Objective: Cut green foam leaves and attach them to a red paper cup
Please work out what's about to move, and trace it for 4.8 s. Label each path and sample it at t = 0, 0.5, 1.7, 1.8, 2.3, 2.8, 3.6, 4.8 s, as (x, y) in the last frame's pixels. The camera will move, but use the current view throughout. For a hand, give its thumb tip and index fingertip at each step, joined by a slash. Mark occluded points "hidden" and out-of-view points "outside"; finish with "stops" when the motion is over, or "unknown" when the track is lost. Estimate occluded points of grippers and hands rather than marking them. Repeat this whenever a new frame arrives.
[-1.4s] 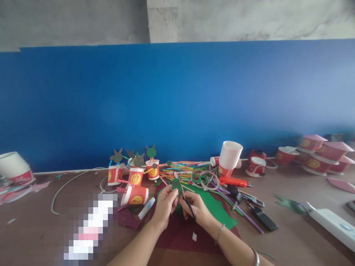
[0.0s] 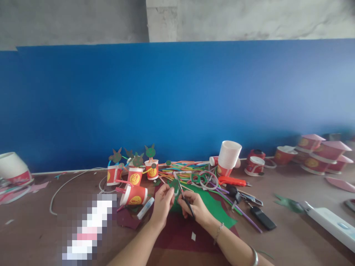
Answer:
left hand: (175, 187)/(171, 196) (174, 187)/(170, 196) (168, 183)/(168, 189) (167, 183)/(167, 188) (174, 186)/(173, 194) (176, 188)/(174, 195) stops

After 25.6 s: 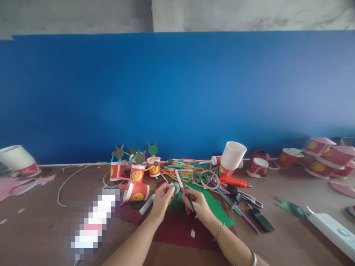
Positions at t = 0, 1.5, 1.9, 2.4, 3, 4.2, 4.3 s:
black-handled scissors: (188, 197) (196, 195) (188, 199) (194, 197) (194, 196) (188, 198) (188, 198)
larger green foam scrap: (179, 202) (183, 203) (180, 202) (181, 194) (175, 181) (176, 184) (176, 184)
left hand: (176, 187)/(173, 195) (165, 200)/(168, 180) (164, 194)/(166, 178) (175, 191)/(174, 182) (173, 185)/(171, 192) (179, 188)/(177, 196) (179, 188)/(177, 196)
right hand: (180, 198)/(183, 200) (189, 190)/(189, 189) (187, 196)/(185, 191) (189, 191)/(190, 185) (186, 191)/(186, 188) (179, 199)/(182, 202) (179, 199)/(183, 202)

